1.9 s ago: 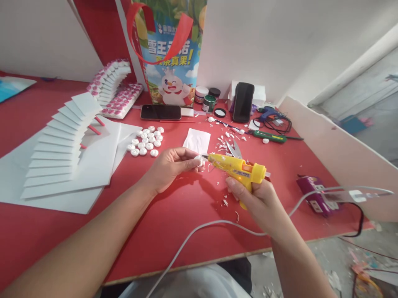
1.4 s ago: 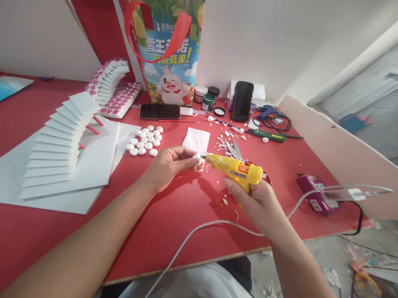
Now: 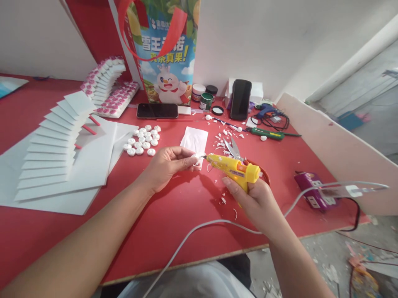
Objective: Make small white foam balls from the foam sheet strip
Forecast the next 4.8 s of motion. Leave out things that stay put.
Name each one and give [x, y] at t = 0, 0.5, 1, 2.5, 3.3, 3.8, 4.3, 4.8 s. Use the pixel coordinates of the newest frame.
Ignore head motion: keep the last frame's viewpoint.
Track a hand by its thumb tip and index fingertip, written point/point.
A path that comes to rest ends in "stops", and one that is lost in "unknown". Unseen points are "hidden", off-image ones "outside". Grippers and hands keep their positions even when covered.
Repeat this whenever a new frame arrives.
small white foam ball: [198, 157] [198, 157] [199, 158] [192, 148] [189, 149] [190, 150] [188, 150] [186, 147]
yellow hot glue gun: [236, 171] [236, 173] [236, 171] [277, 152] stops
left hand: [200, 159]/[196, 158] [200, 158]/[195, 157] [201, 160]/[197, 159] [193, 149]/[190, 149] [194, 147]/[190, 150] [194, 150]/[188, 153] [194, 151]/[187, 152] [189, 144]/[179, 151]
right hand: [224, 178]/[239, 194] [224, 181]/[237, 197] [224, 180]/[240, 196] [205, 143]/[197, 148] [201, 147]/[190, 150] [200, 152]/[191, 159] [196, 160]/[183, 152] [192, 167]/[178, 149]

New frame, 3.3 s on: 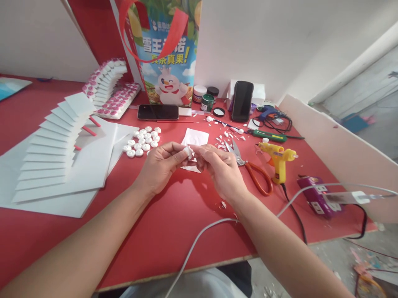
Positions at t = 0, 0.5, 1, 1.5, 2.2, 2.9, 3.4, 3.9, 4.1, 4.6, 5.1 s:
small white foam ball: [189, 151] [190, 153] [188, 153] [186, 150] [191, 163] [188, 160] [186, 157] [189, 158] [191, 159] [192, 158] [195, 158]
left hand: [193, 150]/[190, 153] [194, 153]/[188, 156] [194, 154]/[187, 154] [188, 147]/[179, 153] [199, 167]/[193, 162] [199, 166]/[193, 160] [190, 146]/[184, 158] [196, 150]/[184, 154] [198, 151]/[187, 153] [192, 144]/[188, 153] [196, 157]/[194, 157]
right hand: [201, 150]/[189, 153] [200, 155]/[190, 162] [196, 164]/[182, 154] [192, 171]/[178, 151] [195, 155]/[200, 163] [193, 157]/[199, 165] [198, 146]/[200, 158] [180, 170]/[192, 159] [183, 165]/[190, 160] [191, 162]/[191, 159] [199, 164]/[189, 158]

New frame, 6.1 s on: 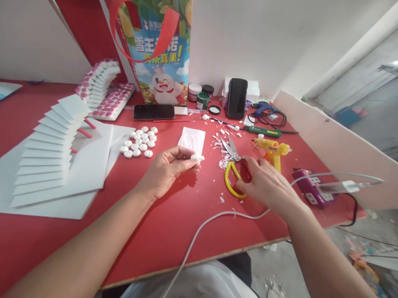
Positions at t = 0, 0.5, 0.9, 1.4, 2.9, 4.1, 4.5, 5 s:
small white foam ball: [197, 157] [192, 152] [202, 158] [202, 159] [207, 167] [201, 166] stops
scissors with yellow and red handles: [237, 159] [248, 164] [222, 175] [220, 176] [238, 166] [223, 155] stops
left hand: [198, 159]/[194, 155] [194, 157]/[188, 152] [201, 164]/[196, 156] [203, 164]/[199, 158] [209, 169]/[205, 162] [208, 166]/[208, 160] [208, 168]/[206, 163] [204, 167]/[202, 162]
right hand: [239, 179]/[245, 164] [238, 174]/[243, 161] [205, 201]/[219, 172] [202, 202]/[217, 176] [234, 174]/[238, 166] [208, 167]/[206, 171] [208, 167]/[206, 171] [227, 163]/[227, 166]

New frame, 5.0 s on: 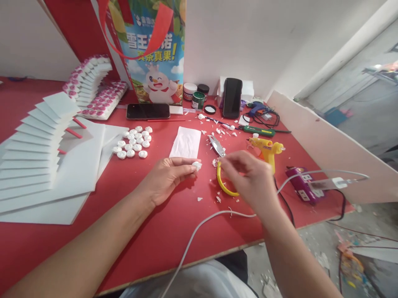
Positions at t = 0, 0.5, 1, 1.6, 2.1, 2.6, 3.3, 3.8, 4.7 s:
small white foam ball: [197, 166] [192, 159] [187, 156] [189, 158] [189, 158] [189, 157] [186, 154] stops
yellow hot glue gun: [267, 149] [268, 149] [242, 162] [227, 164] [228, 164] [230, 164] [269, 146] [271, 152] [270, 151]
left hand: [201, 167]/[199, 162] [191, 161]/[192, 155] [190, 157]/[188, 152] [194, 159]/[192, 155] [194, 159]/[192, 154] [193, 158]/[191, 153] [184, 155]/[184, 149] [187, 157]/[187, 150] [190, 156]/[189, 151]
right hand: [224, 162]/[224, 166] [259, 158]/[263, 163] [233, 171]/[240, 186] [218, 174]/[230, 191] [220, 173]/[235, 191] [220, 174]/[237, 191] [256, 150]/[263, 161] [261, 162]/[272, 162] [197, 153]/[188, 151]

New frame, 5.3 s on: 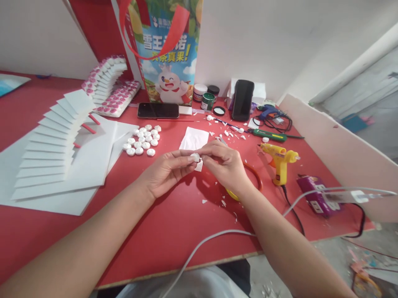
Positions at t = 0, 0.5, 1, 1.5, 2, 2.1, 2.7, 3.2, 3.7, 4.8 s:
right hand: [204, 157]/[192, 157] [205, 157]/[192, 158] [206, 158]/[190, 158] [207, 156]/[194, 144] [204, 157]/[189, 157] [203, 158]/[190, 156] [198, 156]/[198, 158] [226, 145]/[223, 146] [208, 150]/[216, 157] [196, 155]/[202, 157]

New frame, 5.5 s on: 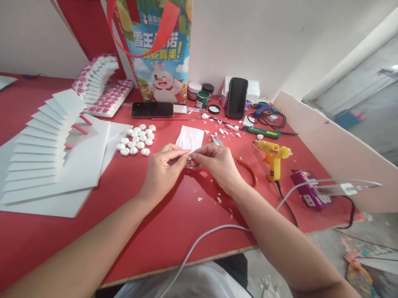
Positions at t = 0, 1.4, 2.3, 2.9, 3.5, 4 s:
small white foam ball: [189, 155] [188, 152] [186, 149] [188, 151] [194, 166] [198, 177]
scissors with yellow and red handles: [225, 159] [225, 159] [225, 159] [235, 157] [246, 155] [227, 149]
left hand: [190, 154]/[194, 153] [193, 153]/[189, 149] [187, 149]/[187, 149] [189, 154]/[188, 150] [195, 167]/[205, 153] [198, 178]/[213, 160]
right hand: [190, 154]/[192, 156] [201, 146]/[204, 144] [230, 158]/[235, 161] [239, 174]/[236, 159] [227, 165]/[240, 154] [210, 159]/[221, 152]

